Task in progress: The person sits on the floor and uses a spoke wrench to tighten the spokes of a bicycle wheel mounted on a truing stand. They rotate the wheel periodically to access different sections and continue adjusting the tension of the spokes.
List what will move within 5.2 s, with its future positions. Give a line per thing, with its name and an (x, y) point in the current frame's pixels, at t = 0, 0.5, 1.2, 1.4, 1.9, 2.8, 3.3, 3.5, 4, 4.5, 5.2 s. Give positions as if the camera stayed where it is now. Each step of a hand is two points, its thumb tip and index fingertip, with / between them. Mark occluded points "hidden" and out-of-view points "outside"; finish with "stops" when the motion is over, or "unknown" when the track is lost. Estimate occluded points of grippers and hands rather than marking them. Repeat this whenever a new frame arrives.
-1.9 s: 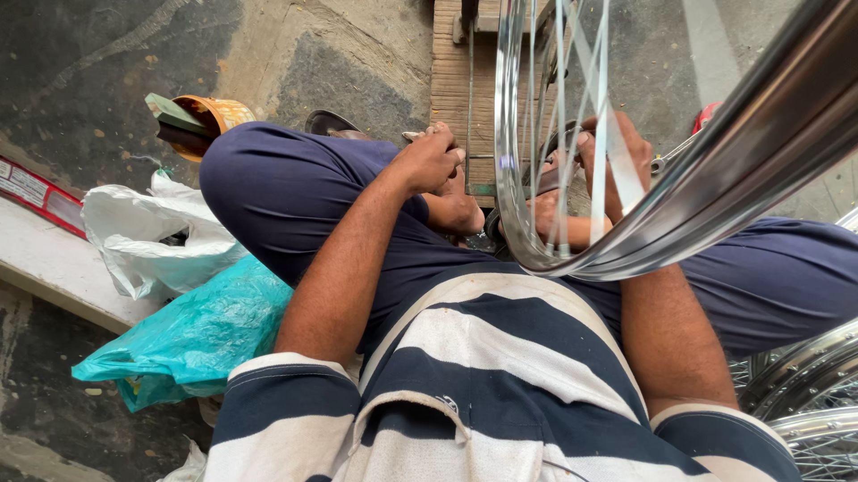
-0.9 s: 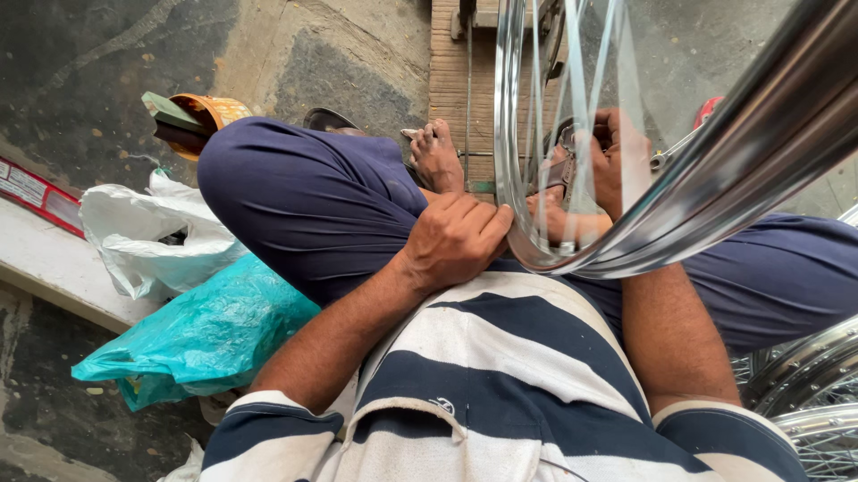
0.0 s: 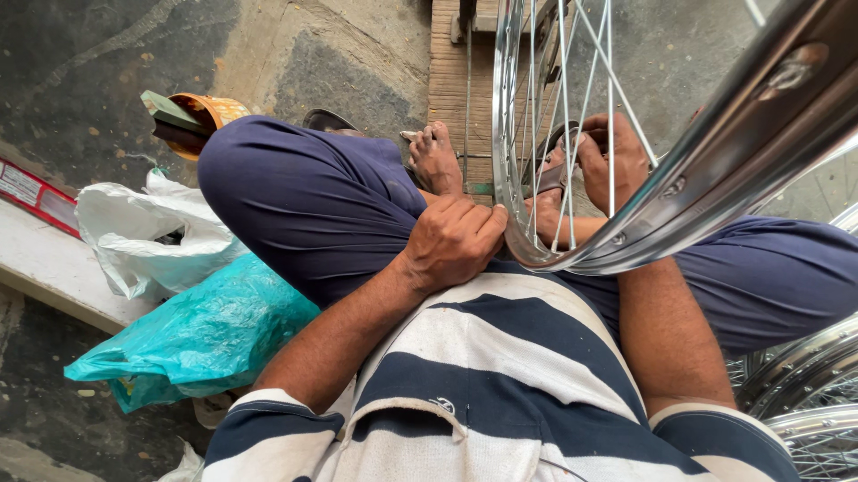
chrome spoked bicycle wheel: (643, 120) (687, 61) (718, 42) (715, 50) (709, 65) (657, 114) stops
small round metal spoke wrench: (574, 138) (552, 135) hidden hidden hidden (525, 140) (523, 142) (522, 144) hidden hidden (526, 142)
left hand: (505, 226)/(502, 207) (545, 89)/(520, 36) (568, 116)/(571, 68) (563, 115)/(568, 69) (562, 123)/(556, 74) (545, 119)/(540, 81) stops
right hand: (583, 134)/(586, 129) (558, 130)/(558, 114) (537, 115)/(542, 108) (535, 132)/(540, 104) (550, 121)/(533, 100) (523, 143)/(526, 133) (512, 132)/(514, 121) (528, 139)/(521, 129) (535, 137)/(530, 108) (529, 137)/(527, 122) (513, 143)/(516, 123)

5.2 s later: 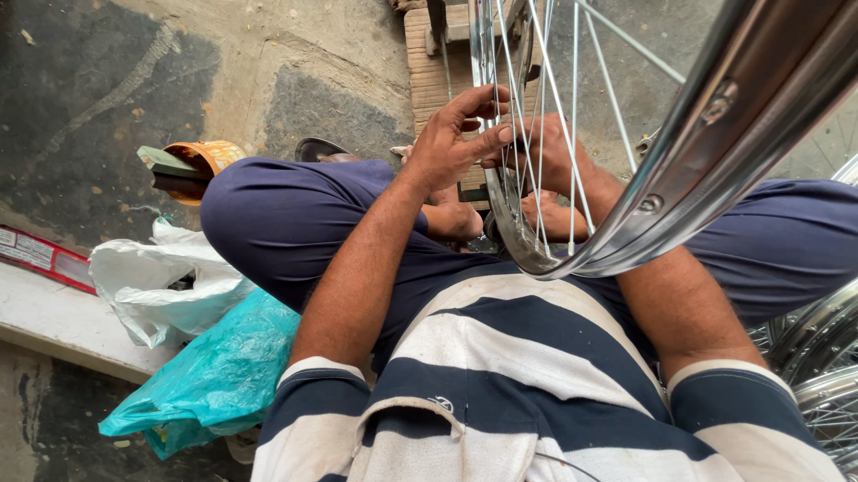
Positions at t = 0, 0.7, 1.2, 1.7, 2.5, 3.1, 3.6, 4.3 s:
chrome spoked bicycle wheel: (623, 120) (613, 120) (619, 121) (621, 117) (620, 111) (634, 52) (637, 41) (644, 44)
small round metal spoke wrench: (499, 158) (549, 127) (580, 125) (580, 127) (577, 121) (536, 134) (524, 147) (514, 141)
left hand: (512, 136)/(507, 97) (548, 294)/(523, 247) (500, 234)/(494, 214) (508, 236)/(502, 223) (516, 249)/(503, 234) (514, 85)/(517, 75) (522, 97)/(526, 74) (531, 91)/(511, 32)
right hand: (486, 161)/(488, 142) (558, 134)/(552, 118) (583, 127)/(578, 113) (586, 122)/(580, 111) (580, 121)/(578, 108) (534, 134)/(527, 118) (526, 145)/(516, 128) (521, 144)/(513, 122)

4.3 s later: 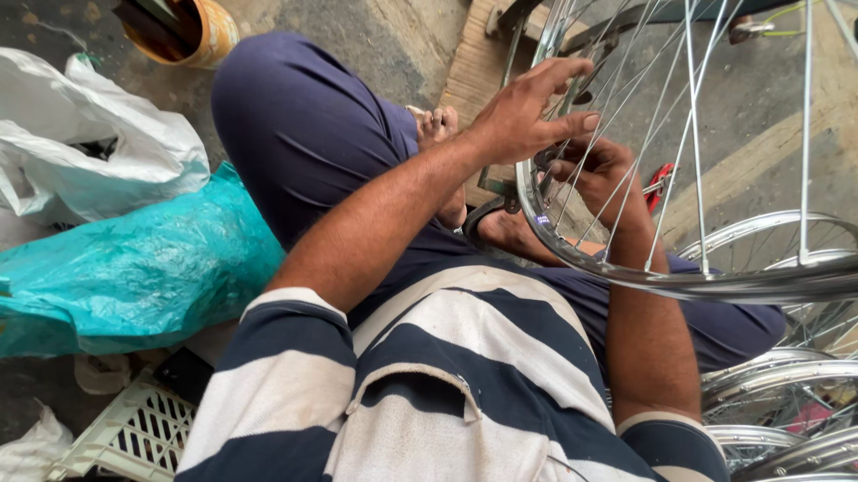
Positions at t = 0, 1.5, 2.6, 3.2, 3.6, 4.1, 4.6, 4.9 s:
chrome spoked bicycle wheel: (697, 134) (700, 133) (690, 139) (694, 128) (690, 119) (673, 2) outside outside
small round metal spoke wrench: (546, 162) (544, 166) (548, 162) (547, 162) (561, 148) hidden hidden hidden
left hand: (593, 127)/(589, 68) (600, 139)/(595, 70) (580, 76)/(581, 54) (550, 131)/(556, 117) (544, 175)/(551, 158) (548, 173)/(545, 146) (544, 183)/(542, 169) (534, 160)/(523, 143)
right hand: (552, 168)/(552, 146) (545, 158)/(553, 145) (560, 163)/(558, 145) (552, 168)/(556, 143) (560, 183)/(570, 162) (527, 213)/(535, 182) (549, 224)/(547, 206) (536, 181)/(543, 167)

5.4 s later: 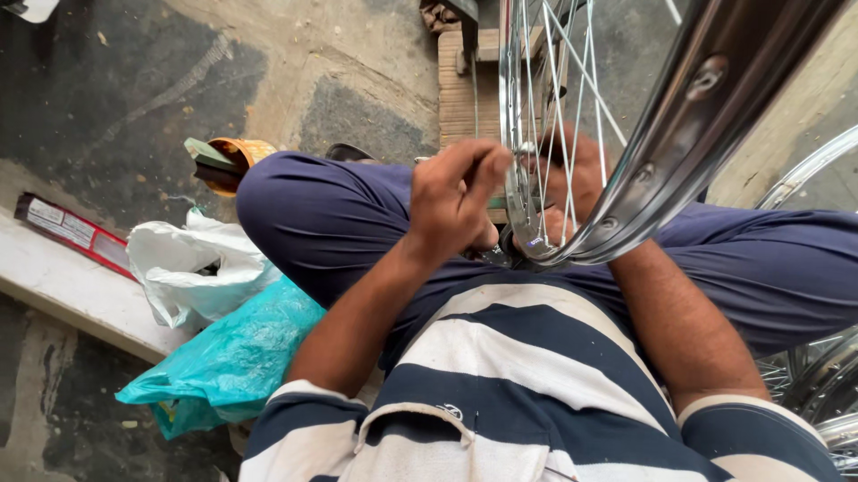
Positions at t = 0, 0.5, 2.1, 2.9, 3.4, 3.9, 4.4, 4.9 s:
chrome spoked bicycle wheel: (623, 114) (619, 118) (625, 123) (625, 122) (626, 118) (623, 113) (621, 106) (687, 46)
small round metal spoke wrench: hidden (576, 141) (574, 140) hidden hidden (562, 176) (558, 152) (523, 143)
left hand: (506, 162)/(511, 155) (516, 251)/(511, 246) (567, 49)/(586, 25) (477, 243)/(473, 227) (504, 243)/(494, 227) (506, 251)/(492, 238) (497, 255)/(484, 240) (519, 108)/(522, 103)
right hand: (526, 162)/(537, 148) (571, 145)/(574, 134) (586, 140)/(593, 125) (549, 159)/(546, 167) (554, 142)/(543, 169) (564, 136)/(550, 167) (560, 144)/(558, 137) (524, 147)/(520, 130)

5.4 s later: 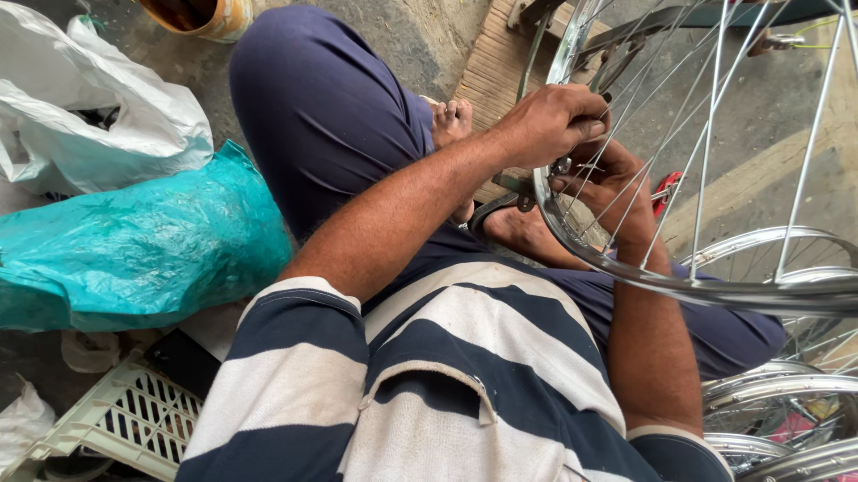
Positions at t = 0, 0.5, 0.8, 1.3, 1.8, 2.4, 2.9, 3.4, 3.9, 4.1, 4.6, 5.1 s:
chrome spoked bicycle wheel: (704, 141) (710, 146) (708, 141) (711, 143) (714, 134) (712, 136) (710, 139) (704, 143) (710, 136) (712, 117) outside outside
left hand: (601, 127)/(597, 126) (602, 128)/(600, 123) (604, 129)/(598, 126) (609, 130)/(613, 85) (612, 144)/(606, 59) (612, 143)/(606, 58) (612, 146)/(606, 62) (603, 105)/(605, 78) (585, 122)/(590, 112) (578, 122)/(585, 112) (560, 125)/(563, 116) (611, 102)/(602, 95)
right hand: (552, 179)/(566, 150) (563, 170)/(564, 146) (565, 173)/(568, 155) (559, 174)/(562, 154) (579, 163)/(580, 149) (572, 168)/(561, 162) (556, 163)/(563, 156) (583, 160)/(584, 138) (560, 169)/(571, 146) (537, 165)/(562, 146) (523, 170)/(536, 144) (541, 161)/(543, 134)

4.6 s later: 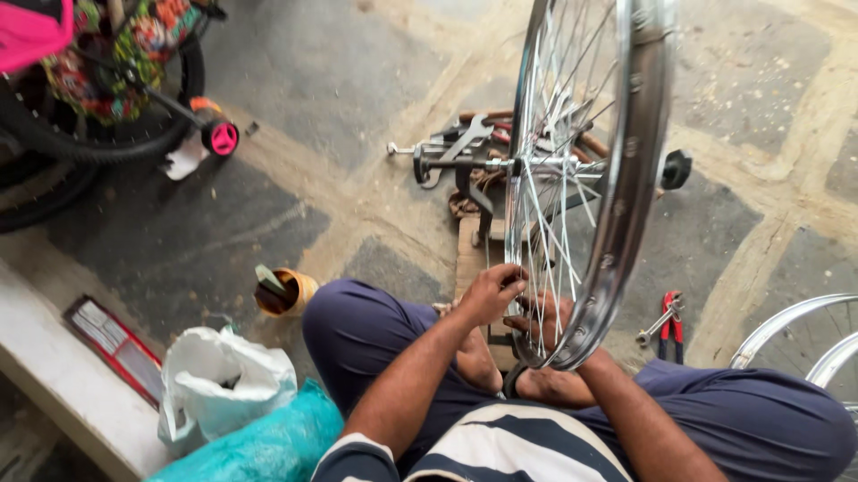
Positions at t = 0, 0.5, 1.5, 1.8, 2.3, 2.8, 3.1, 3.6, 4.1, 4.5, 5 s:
chrome spoked bicycle wheel: (583, 167) (578, 163) (590, 263) (597, 288) (602, 292) (600, 283) (599, 270) (619, 264) stops
small round metal spoke wrench: hidden hidden hidden (596, 292) (595, 295) (570, 295) (536, 304) (530, 300) (530, 309) (530, 310) (535, 315)
left hand: (523, 281)/(524, 275) (526, 260)/(525, 257) (511, 371)/(512, 356) (517, 368)/(514, 352) (515, 367)/(516, 352) (528, 382)/(519, 363) (523, 273)/(517, 259) (546, 273)/(536, 246) (546, 272)/(535, 247) (546, 274)/(536, 247) (551, 280)/(542, 258)
right hand: (515, 321)/(517, 300) (525, 310)/(523, 291) (591, 299)/(592, 288) (580, 293)/(588, 281) (584, 299)/(594, 284) (564, 301)/(571, 285) (536, 315)/(537, 295) (529, 304)/(530, 290) (530, 305)/(528, 294) (522, 296)/(534, 287) (536, 318)/(528, 302)

